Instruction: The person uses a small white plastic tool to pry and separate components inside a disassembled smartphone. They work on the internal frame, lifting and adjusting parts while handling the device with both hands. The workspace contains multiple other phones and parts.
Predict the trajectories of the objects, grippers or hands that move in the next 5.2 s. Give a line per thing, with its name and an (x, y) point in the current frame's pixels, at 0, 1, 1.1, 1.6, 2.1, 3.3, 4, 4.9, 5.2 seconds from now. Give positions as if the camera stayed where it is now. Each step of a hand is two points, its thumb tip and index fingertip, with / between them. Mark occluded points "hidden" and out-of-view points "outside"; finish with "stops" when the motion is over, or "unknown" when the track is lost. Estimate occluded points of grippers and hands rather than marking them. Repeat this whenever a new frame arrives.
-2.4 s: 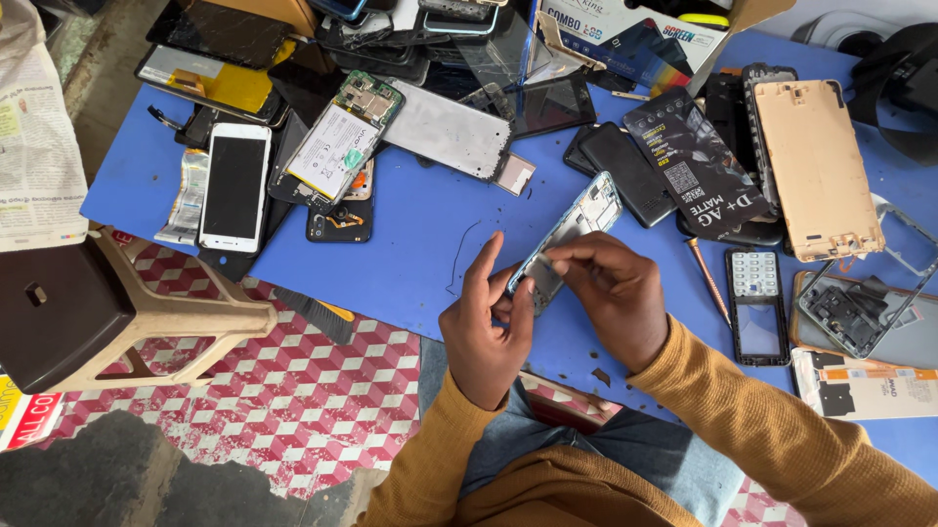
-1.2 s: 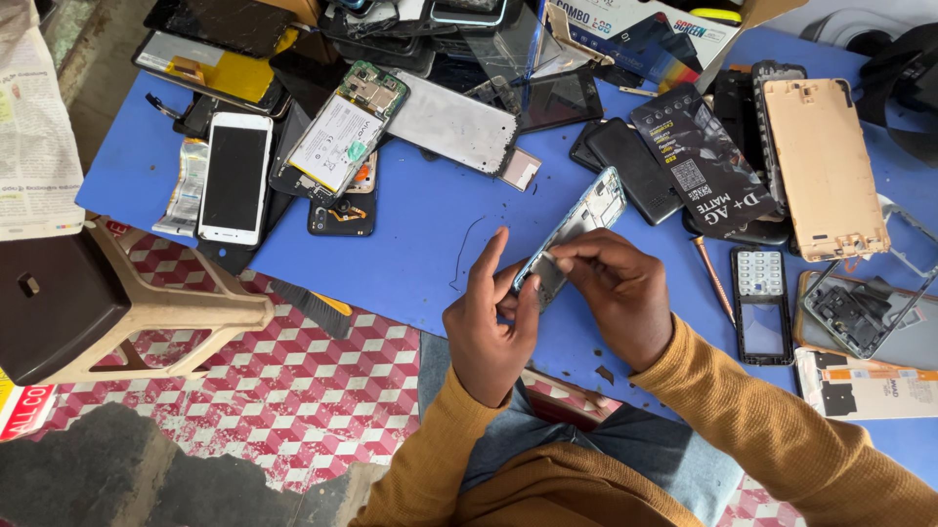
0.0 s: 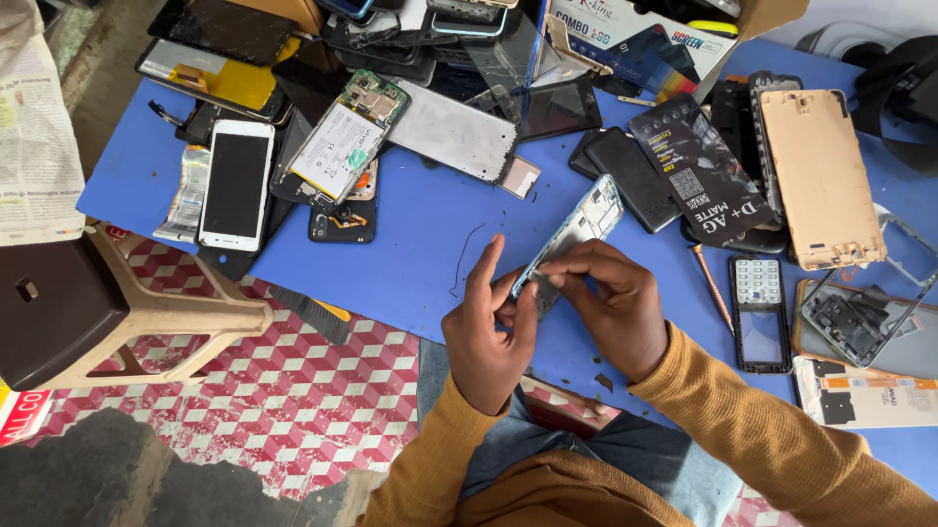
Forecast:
small pointed pry blade: hidden hidden hidden hidden hidden (552, 261) (572, 235) stops
left hand: (531, 285)/(495, 235) (530, 284)/(489, 235) (530, 285)/(489, 235) (529, 284)/(488, 234) (531, 285)/(490, 236) (533, 284)/(489, 234) (535, 287)/(492, 238) (539, 288)/(535, 262) (541, 289)/(534, 262)
right hand: (556, 281)/(544, 270) (572, 260)/(564, 248) (573, 259)/(565, 247) (562, 268)/(555, 256) (564, 268)/(554, 258) (571, 264)/(564, 254) (584, 245)/(577, 232) stops

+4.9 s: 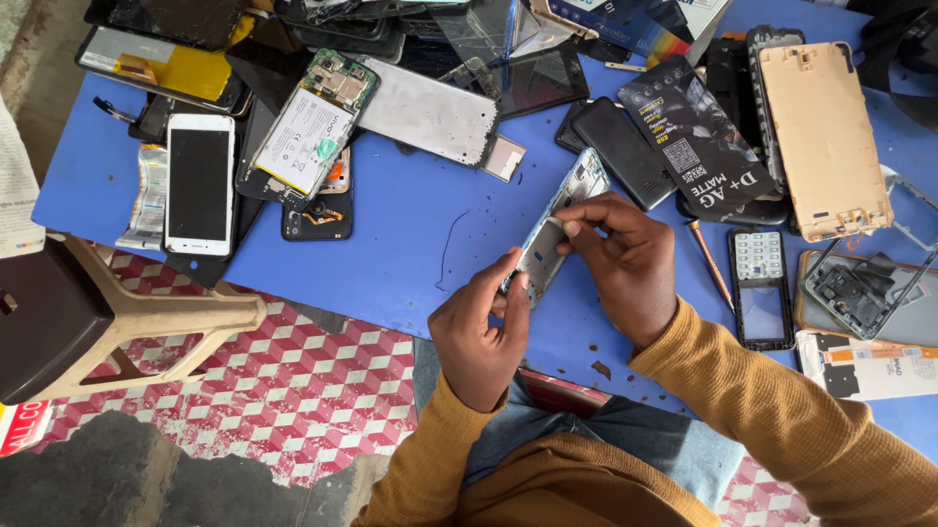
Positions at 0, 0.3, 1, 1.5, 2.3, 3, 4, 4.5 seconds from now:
small pointed pry blade: (557, 221) (556, 219) (582, 261) (602, 293) (605, 289) (607, 303) (618, 293) (618, 293)
left hand: (522, 275)/(515, 247) (524, 275)/(515, 248) (523, 278)/(517, 249) (531, 274)/(523, 245) (523, 272)/(505, 230) (537, 279)/(509, 225) (521, 281)/(518, 236) (522, 280)/(519, 235)
right hand: (569, 227)/(559, 217) (569, 224)/(562, 215) (562, 235)/(553, 224) (631, 310)/(638, 297) (618, 323)/(615, 297) (627, 304)/(620, 283) (792, 226)/(916, 149) (781, 222)/(800, 142)

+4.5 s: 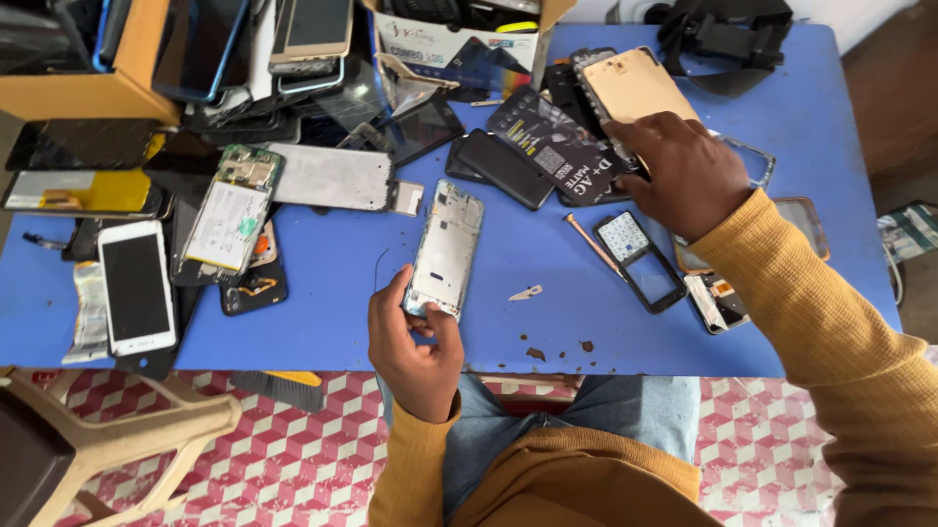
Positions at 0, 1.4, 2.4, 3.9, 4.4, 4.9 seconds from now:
silver phone mid-frame with blue edge: (446, 252) (436, 253) (438, 252) (428, 244) (431, 239) (435, 237)
black D+ AG Matte package: (555, 145) (540, 138) (630, 97) stops
slim silver metal tool: hidden hidden (489, 136) (451, 204) (452, 204) (453, 215)
plain black phone: (506, 168) (506, 168) (481, 167) (495, 164) stops
right hand: (627, 192)/(613, 126) (574, 164)/(580, 110) (498, 213)/(482, 161) (454, 215)/(453, 200) (456, 213)/(453, 201) (450, 225)/(448, 212)

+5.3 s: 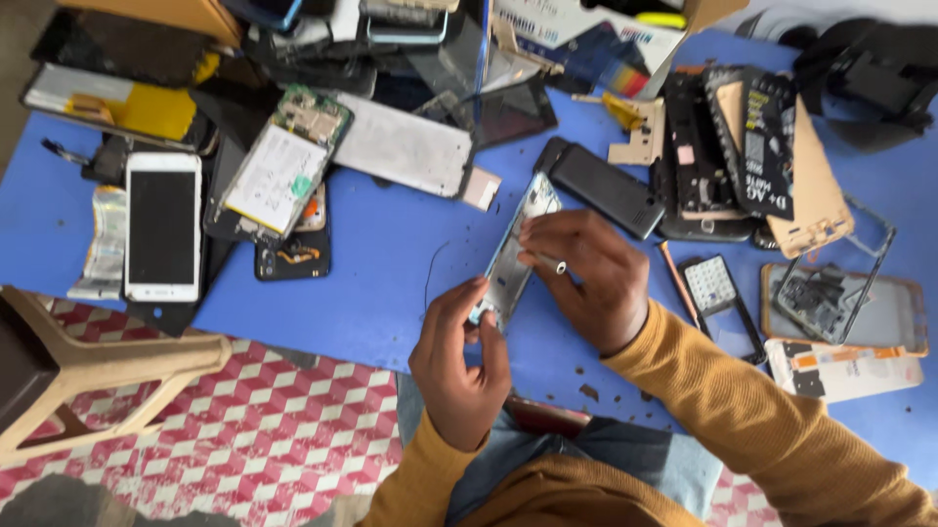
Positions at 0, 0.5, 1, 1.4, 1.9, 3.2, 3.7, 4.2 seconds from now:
silver phone mid-frame with blue edge: (514, 252) (517, 252) (515, 252) (517, 255) (514, 263) (515, 242) (521, 244) (521, 233)
slim silver metal tool: (547, 261) (561, 249) (554, 270) (668, 170) hidden (572, 133) stops
left hand: (487, 311)/(482, 278) (487, 311)/(473, 273) (486, 310)/(468, 270) (480, 314)/(472, 271) (478, 320)/(462, 271) (475, 308)/(446, 266) (491, 314)/(458, 267) (506, 311)/(458, 259)
right hand: (521, 256)/(530, 241) (530, 251)/(537, 238) (528, 272)/(528, 258) (640, 162)/(648, 168) (615, 134)/(587, 113) (588, 245)/(588, 231) (570, 268)/(560, 248) (575, 263)/(568, 249)

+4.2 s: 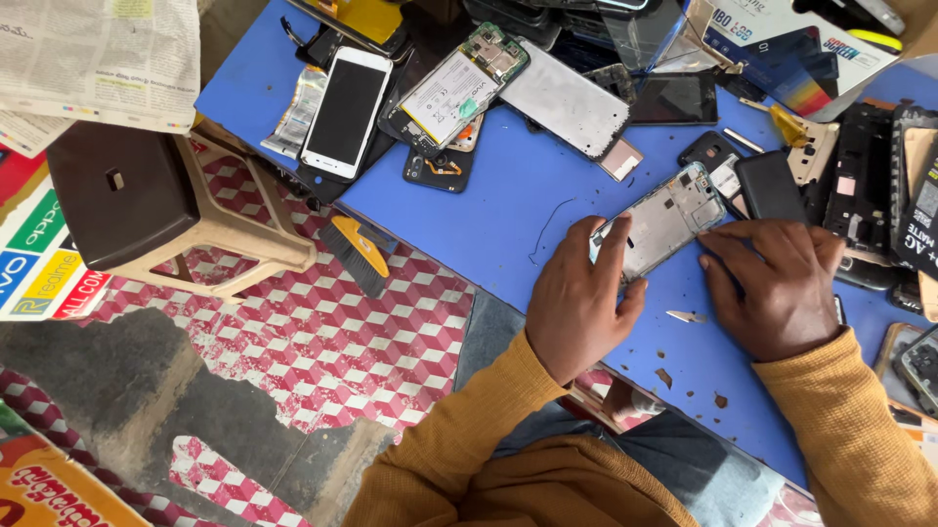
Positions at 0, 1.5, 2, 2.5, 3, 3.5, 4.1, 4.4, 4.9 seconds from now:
silver phone mid-frame with blue edge: (660, 222) (656, 248) stops
thin black wire: (547, 224) (532, 219) (620, 243) (638, 247) (634, 248) (637, 249) (644, 281) (652, 303) (650, 303)
left hand: (641, 278)/(621, 214) (524, 257)/(509, 255) (616, 259)/(606, 252) (601, 255)/(610, 248) (612, 264)/(618, 229) (615, 268)/(617, 252) (613, 257)/(607, 253) (604, 263)/(609, 262) (604, 264)/(608, 264)
right hand: (712, 261)/(710, 245) (769, 242)/(762, 238) (674, 258)/(680, 241) (705, 252)/(708, 251) (699, 253)/(703, 250) (701, 257)/(708, 251) (712, 267)/(723, 267) (710, 272)/(721, 269) (711, 279)/(727, 273)

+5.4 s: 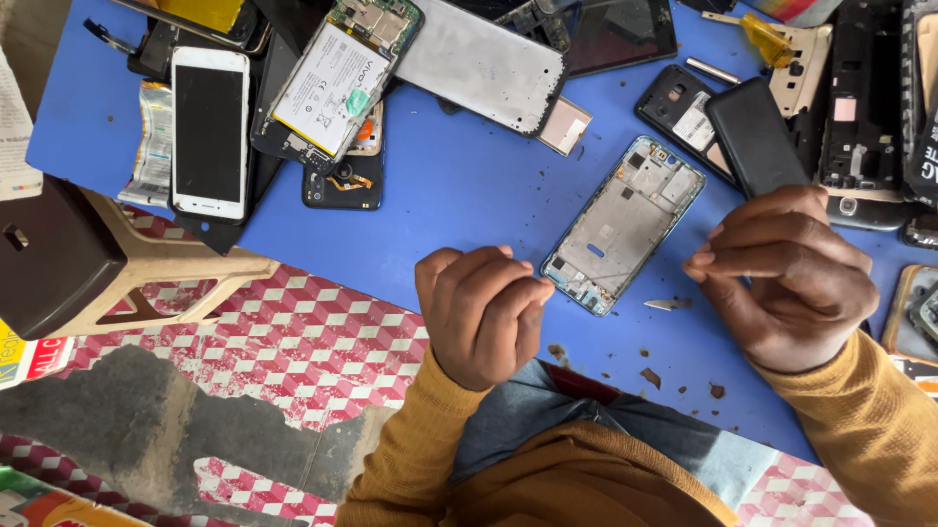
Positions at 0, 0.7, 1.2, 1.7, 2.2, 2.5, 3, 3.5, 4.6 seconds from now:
silver phone mid-frame with blue edge: (623, 225) (623, 225) (623, 225) (623, 225) (623, 225) (623, 225) (623, 225) (623, 225) (643, 221)
thin black wire: (619, 274) (627, 278) (624, 277) (616, 268) (602, 245) (566, 235) (496, 202) (494, 212) (494, 212)
left hand: (546, 278)/(536, 282) (562, 300)/(550, 300) (567, 306)/(546, 300) (556, 293)/(538, 289) (550, 267)/(537, 264) (513, 254)/(504, 255) (461, 256)/(453, 250) (626, 315)/(560, 235) (613, 295)/(599, 241)
right hand: (687, 258)/(705, 263) (682, 253)/(700, 246) (678, 250)/(694, 250) (678, 244)/(698, 239) (715, 232)/(728, 218) (691, 337)/(694, 310) (705, 335)/(712, 321) (703, 334)/(711, 332) (678, 327)/(696, 306)

